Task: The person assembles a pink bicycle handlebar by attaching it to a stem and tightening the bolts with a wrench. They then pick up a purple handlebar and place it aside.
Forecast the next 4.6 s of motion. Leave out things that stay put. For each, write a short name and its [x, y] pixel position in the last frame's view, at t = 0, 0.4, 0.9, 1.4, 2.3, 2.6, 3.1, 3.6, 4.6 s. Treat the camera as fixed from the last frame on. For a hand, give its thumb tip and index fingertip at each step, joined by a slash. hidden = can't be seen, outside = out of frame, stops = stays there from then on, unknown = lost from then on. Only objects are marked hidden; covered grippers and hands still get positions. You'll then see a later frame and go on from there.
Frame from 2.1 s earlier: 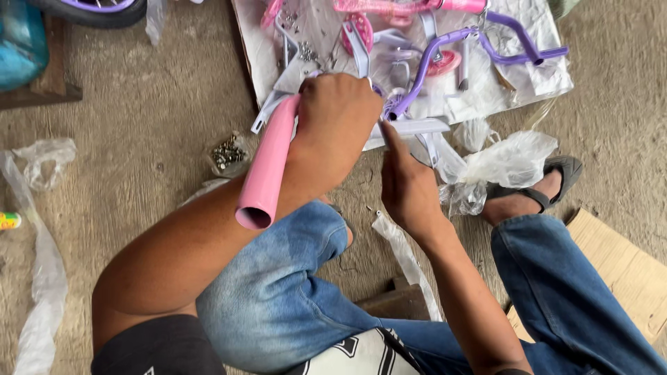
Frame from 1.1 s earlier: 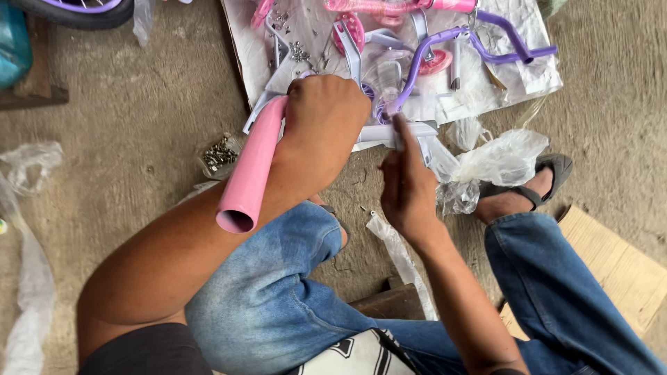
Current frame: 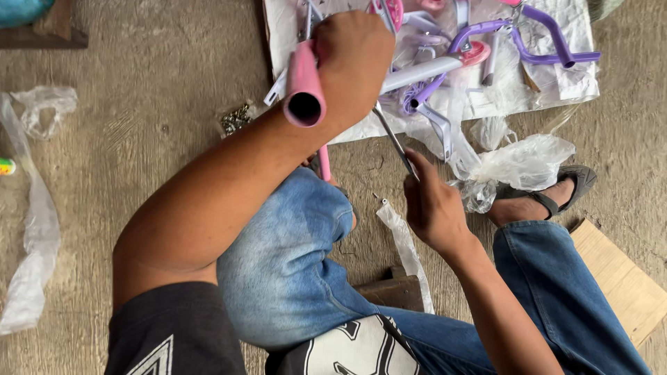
pink handlebar with silver stem: [305, 68] [308, 70] [320, 64] [311, 58] [287, 45] [329, 3] [515, 143] [479, 179] [477, 190]
steel combination wrench: [396, 144] [380, 115] hidden hidden [372, 125] [394, 182] [423, 200] stops
left hand: [355, 68]/[358, 68] [354, 60]/[357, 60] [362, 59]/[362, 57] [361, 60]/[364, 60] [355, 40]/[358, 40] [396, 31]/[403, 18] [474, 114]/[466, 110] [439, 143]/[416, 145] [443, 160]/[416, 158]
right hand: [410, 182]/[413, 151] [378, 139]/[374, 101] [382, 124]/[380, 107] [375, 128]/[371, 110] [379, 159]/[381, 121] [398, 196]/[398, 174] [507, 167]/[468, 132] [443, 192]/[455, 165] [452, 200]/[465, 178]

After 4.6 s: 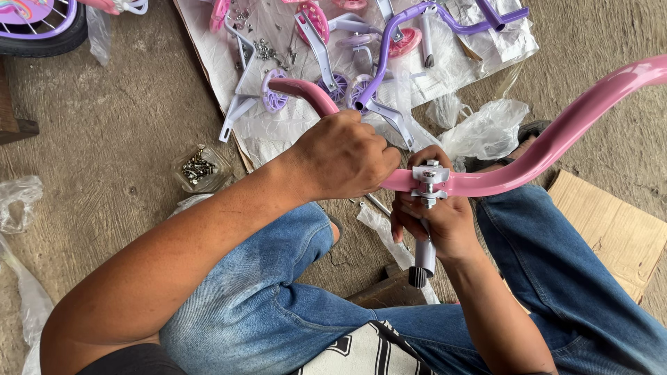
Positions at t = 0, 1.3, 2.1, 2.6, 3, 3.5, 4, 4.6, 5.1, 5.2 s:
pink handlebar with silver stem: [429, 182] [389, 148] [337, 67] [313, 35] [306, 27] [348, 69] [376, 88] [374, 81] [361, 66] [357, 65]
steel combination wrench: [379, 205] [379, 205] [365, 198] [370, 207] [374, 215] [379, 225] [499, 136] [442, 79] [402, 83] [394, 95]
narrow strip of plastic wrap: [396, 248] [396, 248] [396, 248] [368, 252] [374, 272] [377, 260] stops
left hand: [391, 159]/[365, 164] [374, 194]/[356, 145] [357, 88]/[319, 21] [340, 57]/outside [333, 51]/outside [354, 102]/[338, 24] [385, 119]/[368, 52] [377, 108]/[355, 46] [370, 96]/[347, 40] [367, 92]/[344, 35]
right hand: [405, 199]/[415, 173] [385, 170]/[394, 164] [370, 194]/[370, 184] [354, 227]/[362, 205] [350, 246]/[346, 233] [359, 214]/[363, 206] [599, 134]/[547, 153] [508, 49]/[505, 50] [473, 73]/[479, 74] [469, 79]/[476, 94]

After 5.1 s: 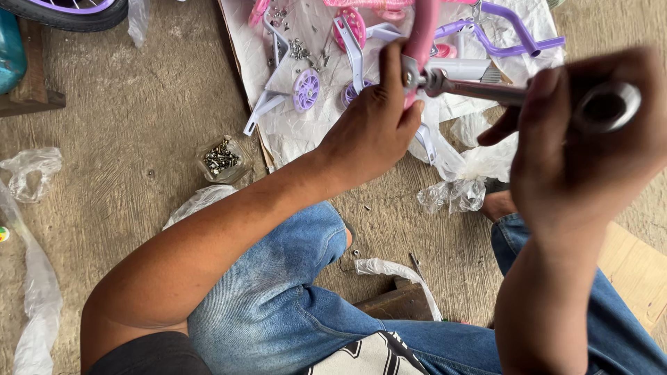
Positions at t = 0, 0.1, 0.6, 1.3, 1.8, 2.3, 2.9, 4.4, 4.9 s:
pink handlebar with silver stem: [414, 73] [410, 71] [405, 62] [409, 60] [422, 68] [417, 68] [441, 100] [471, 123] [487, 139]
steel combination wrench: [511, 94] [493, 106] [428, 141] [496, 136] [534, 62] [446, 148] [498, 122] [507, 161] [518, 180]
left hand: [417, 104]/[404, 44] [416, 100]/[401, 39] [419, 98]/[399, 47] [424, 90]/[398, 30] [425, 92]/[409, 26] [424, 112]/[399, 52] [442, 141]/[435, 50] [459, 166]/[488, 62] [469, 172]/[505, 81]
right hand: [558, 92]/[560, 94] [551, 99]/[550, 115] [428, 167]/[435, 155] [536, 149]/[549, 158] [578, 53]/[593, 39] [455, 176]/[461, 163] [520, 124]/[524, 106] [491, 155]/[505, 130] [508, 167]/[526, 137]

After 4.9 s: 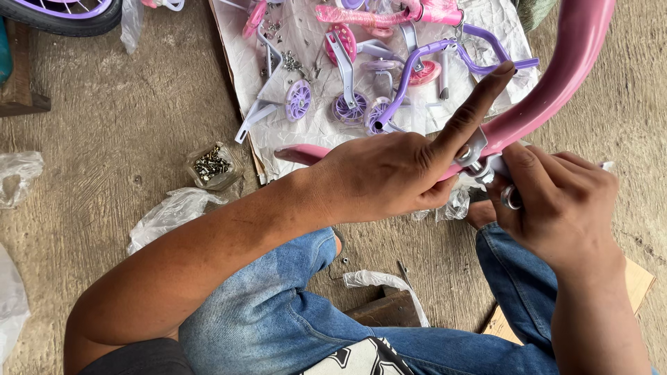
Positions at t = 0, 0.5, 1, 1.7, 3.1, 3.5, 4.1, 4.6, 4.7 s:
pink handlebar with silver stem: [472, 148] [479, 146] [482, 152] [475, 147] [463, 135] [448, 132] [454, 133] [419, 90] [412, 85]
steel combination wrench: [500, 185] [508, 186] [515, 183] [505, 184] [492, 170] [480, 180] [471, 176] [516, 212] [516, 200]
left hand: [456, 179]/[488, 95] [457, 168]/[499, 94] [465, 191]/[494, 101] [452, 184]/[478, 107] [441, 172]/[455, 98] [428, 177]/[439, 103] [434, 182]/[444, 101] [408, 130]/[414, 64] [403, 120]/[404, 54]
right hand: [491, 175]/[506, 147] [488, 176]/[509, 146] [501, 182]/[506, 158] [496, 179]/[501, 151] [475, 166]/[481, 140] [453, 166]/[471, 146] [459, 157]/[473, 147] [537, 203]/[529, 189] [529, 190]/[514, 188]

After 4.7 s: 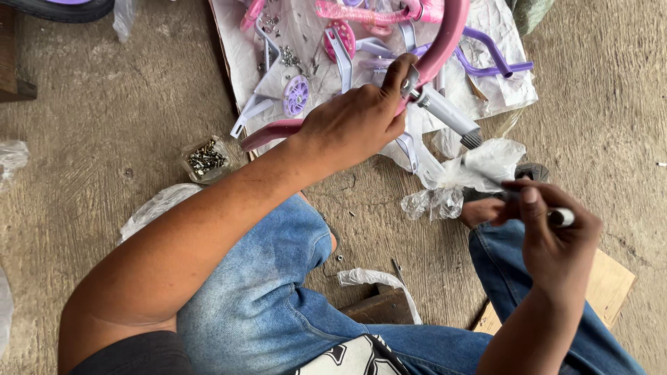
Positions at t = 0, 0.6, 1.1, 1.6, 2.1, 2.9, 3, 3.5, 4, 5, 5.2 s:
pink handlebar with silver stem: [413, 81] [413, 90] [422, 92] [439, 114] [448, 167] [442, 185] [439, 185] [446, 178] stops
steel combination wrench: [513, 198] [436, 177] [430, 165] [499, 134] [533, 159] [452, 200] [448, 203] [467, 197] [460, 192] [466, 193] [466, 192]
left hand: [403, 116]/[406, 50] [397, 121]/[397, 62] [404, 130]/[405, 67] [415, 139]/[425, 87] [428, 196]/[438, 139] [421, 213]/[446, 154] [416, 214]/[441, 152] [400, 177]/[369, 200] [415, 190]/[377, 194] [407, 205]/[369, 201] [408, 202]/[369, 202]
right hand: [526, 188]/[511, 186] [431, 189]/[436, 182] [414, 181]/[423, 172] [511, 129]/[509, 120] [569, 148]/[542, 155] [437, 213]/[436, 207] [434, 207]/[433, 207] [451, 194]/[436, 206] [442, 190]/[440, 207] stops

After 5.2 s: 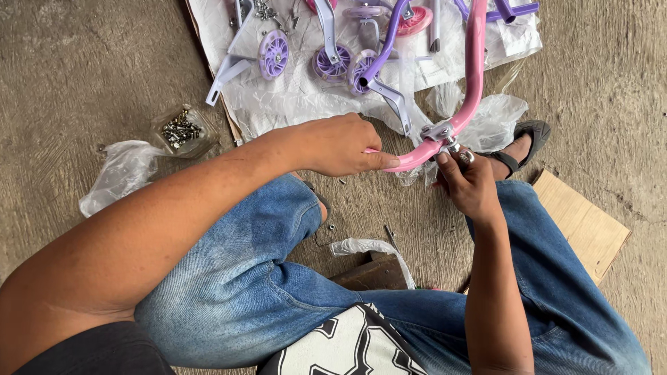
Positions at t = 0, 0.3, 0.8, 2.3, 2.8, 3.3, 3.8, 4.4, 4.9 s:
pink handlebar with silver stem: [438, 136] [440, 136] [444, 137] [447, 140] [440, 142] [425, 150] [414, 158] [417, 145] [422, 143]
steel combination wrench: [462, 153] [463, 155] [467, 155] [472, 156] [465, 161] [453, 168] [443, 175] [442, 165] [443, 164]
left hand: [398, 167]/[356, 168] [396, 166]/[354, 167] [398, 168]/[356, 165] [401, 170]/[356, 169] [385, 175]/[371, 171] [394, 186]/[380, 183] [402, 199]/[387, 202] [413, 179]/[398, 126] [413, 177]/[420, 115]
right hand: [440, 154]/[437, 168] [442, 156]/[435, 154] [445, 155]/[440, 159] [448, 156]/[443, 159] [443, 161]/[440, 154] [430, 169]/[428, 159] [423, 177]/[424, 160] [423, 165]/[427, 156] [422, 163]/[428, 157]

